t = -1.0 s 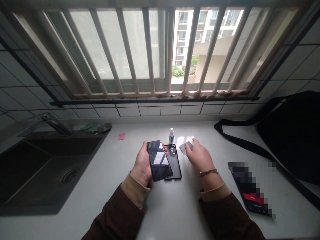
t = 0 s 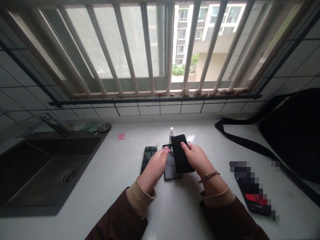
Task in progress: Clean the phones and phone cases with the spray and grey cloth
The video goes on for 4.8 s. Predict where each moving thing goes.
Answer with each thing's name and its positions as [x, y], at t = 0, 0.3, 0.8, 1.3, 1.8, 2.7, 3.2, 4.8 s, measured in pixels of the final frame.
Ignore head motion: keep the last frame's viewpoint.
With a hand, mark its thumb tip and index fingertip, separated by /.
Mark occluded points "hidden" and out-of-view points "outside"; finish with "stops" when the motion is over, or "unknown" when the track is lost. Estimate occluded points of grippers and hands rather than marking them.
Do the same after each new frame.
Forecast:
black smartphone: [183, 154] [181, 159] [174, 161] [174, 161] [174, 158] [159, 147] [163, 149] [174, 168]
left hand: [168, 147]/[172, 151] [172, 151]/[174, 153] [174, 152]/[175, 155] [172, 150]/[173, 153] [167, 147]/[166, 147] [148, 142]/[158, 139] [153, 141]/[164, 141] unknown
right hand: [181, 142]/[179, 151] [178, 148]/[179, 155] [174, 151]/[178, 151] [173, 150]/[176, 153] [174, 144]/[176, 146] [172, 146]/[170, 168] [178, 143]/[171, 156] [179, 140]/[176, 155]

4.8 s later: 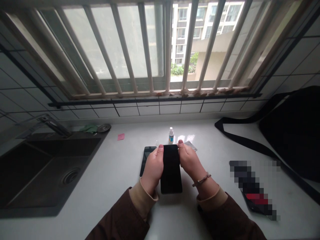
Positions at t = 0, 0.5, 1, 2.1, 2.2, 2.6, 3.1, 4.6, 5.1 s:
black smartphone: [171, 169] [173, 170] [174, 169] [174, 172] [174, 176] stops
smartphone with light-coloured edges: [146, 158] [146, 158] [146, 158] [156, 154] [160, 152] [169, 159] [170, 169] [151, 152] [153, 152]
right hand: [178, 140]/[176, 155] [177, 141]/[178, 154] [177, 142]/[175, 153] [173, 147]/[176, 150] [172, 145]/[172, 152] [179, 139]/[172, 150] [174, 143]/[167, 155] [155, 165]/[160, 180] [162, 155]/[161, 176]

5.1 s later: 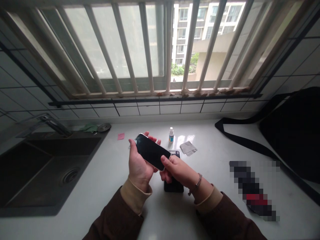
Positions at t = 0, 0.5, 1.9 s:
smartphone with light-coloured edges: [153, 152] [154, 156] [154, 169]
left hand: [130, 138]/[147, 134] [140, 136]/[153, 140] [157, 155]/[150, 153]
right hand: [162, 155]/[161, 176] [162, 153]/[167, 167] [191, 146]/[193, 146]

